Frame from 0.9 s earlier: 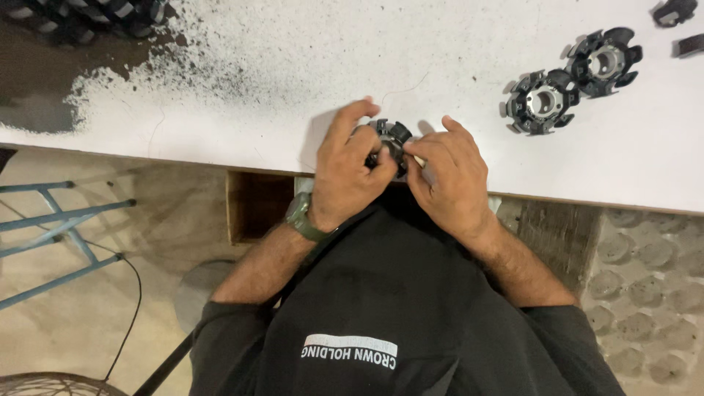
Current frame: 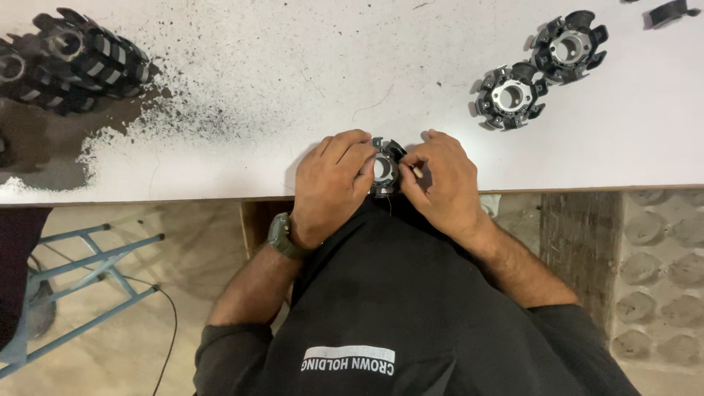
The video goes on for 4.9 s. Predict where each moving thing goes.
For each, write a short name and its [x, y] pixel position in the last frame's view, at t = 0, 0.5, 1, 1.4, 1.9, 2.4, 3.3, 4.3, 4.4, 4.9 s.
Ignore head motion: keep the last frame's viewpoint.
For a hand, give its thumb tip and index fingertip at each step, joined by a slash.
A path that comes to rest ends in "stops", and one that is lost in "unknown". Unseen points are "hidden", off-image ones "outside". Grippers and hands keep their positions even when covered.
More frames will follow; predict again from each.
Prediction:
small blade with taped handle: [416, 171] [416, 165] [408, 181] [406, 186] [412, 171] [535, 133] [641, 162] [348, 181] [363, 150] [439, 147]
black stator with silver hub: [381, 168] [384, 172] [384, 174] [384, 174] [392, 167] [475, 134] [601, 25] hidden hidden hidden
black stator with silver hub: [510, 97] [510, 97] [510, 97] [510, 97] [510, 97] [510, 97] [598, 36] hidden hidden hidden
black stator with silver hub: [569, 47] [569, 47] [569, 47] [569, 47] [569, 47] [569, 47] [588, 48] hidden hidden hidden
black stator with silver hub: hidden hidden hidden hidden outside outside outside outside outside [274, 97]
black stator stack with gray hub: hidden hidden hidden hidden outside outside outside outside outside [279, 107]
left hand: [372, 163]/[372, 149] [376, 168]/[378, 155] [371, 170]/[372, 157] [368, 174]/[368, 167] [364, 169]/[358, 147] [464, 176]/[451, 78] [586, 77]/outside outside outside [317, 136]/[278, 27]
right hand: [404, 165]/[410, 159] [402, 163]/[407, 156] [395, 180]/[399, 172] [394, 183]/[398, 175] [402, 169]/[403, 160] [528, 137]/[551, 133] [637, 168]/[662, 168] [350, 190]/[357, 177] [367, 158]/[372, 146] [435, 152]/[445, 146]

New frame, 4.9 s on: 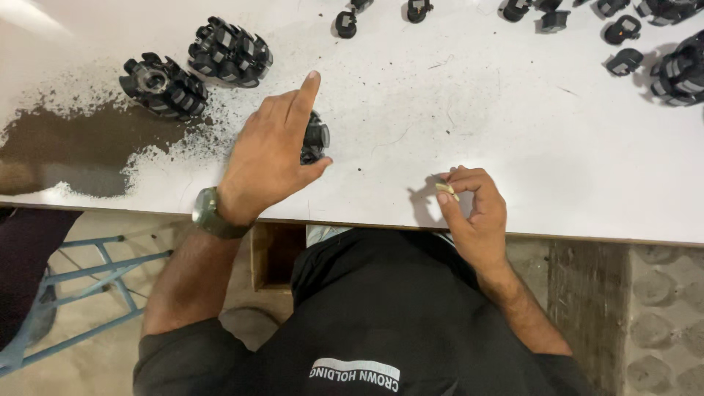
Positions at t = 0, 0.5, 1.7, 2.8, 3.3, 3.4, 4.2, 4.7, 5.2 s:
small blade with taped handle: [445, 189] [472, 195] [442, 222] [442, 219] [452, 213] [448, 213] [447, 203] [440, 214] [435, 213]
black stator with silver hub: [303, 134] [413, 192] [412, 202] stops
left hand: [335, 170]/[313, 78] [427, 252]/[426, 156] [411, 207]/[411, 196] [413, 205]/[408, 203] [407, 206]/[396, 192] [412, 209]/[404, 189] [406, 202]/[413, 190] [408, 196]/[406, 186] [401, 203]/[400, 194]
right hand: [442, 193]/[451, 189] [467, 205]/[484, 191] [434, 217]/[438, 209] [432, 214]/[436, 205] [444, 207]/[453, 201] [439, 209]/[446, 203] [436, 199]/[441, 193] [429, 209]/[433, 203] [425, 206]/[429, 200]

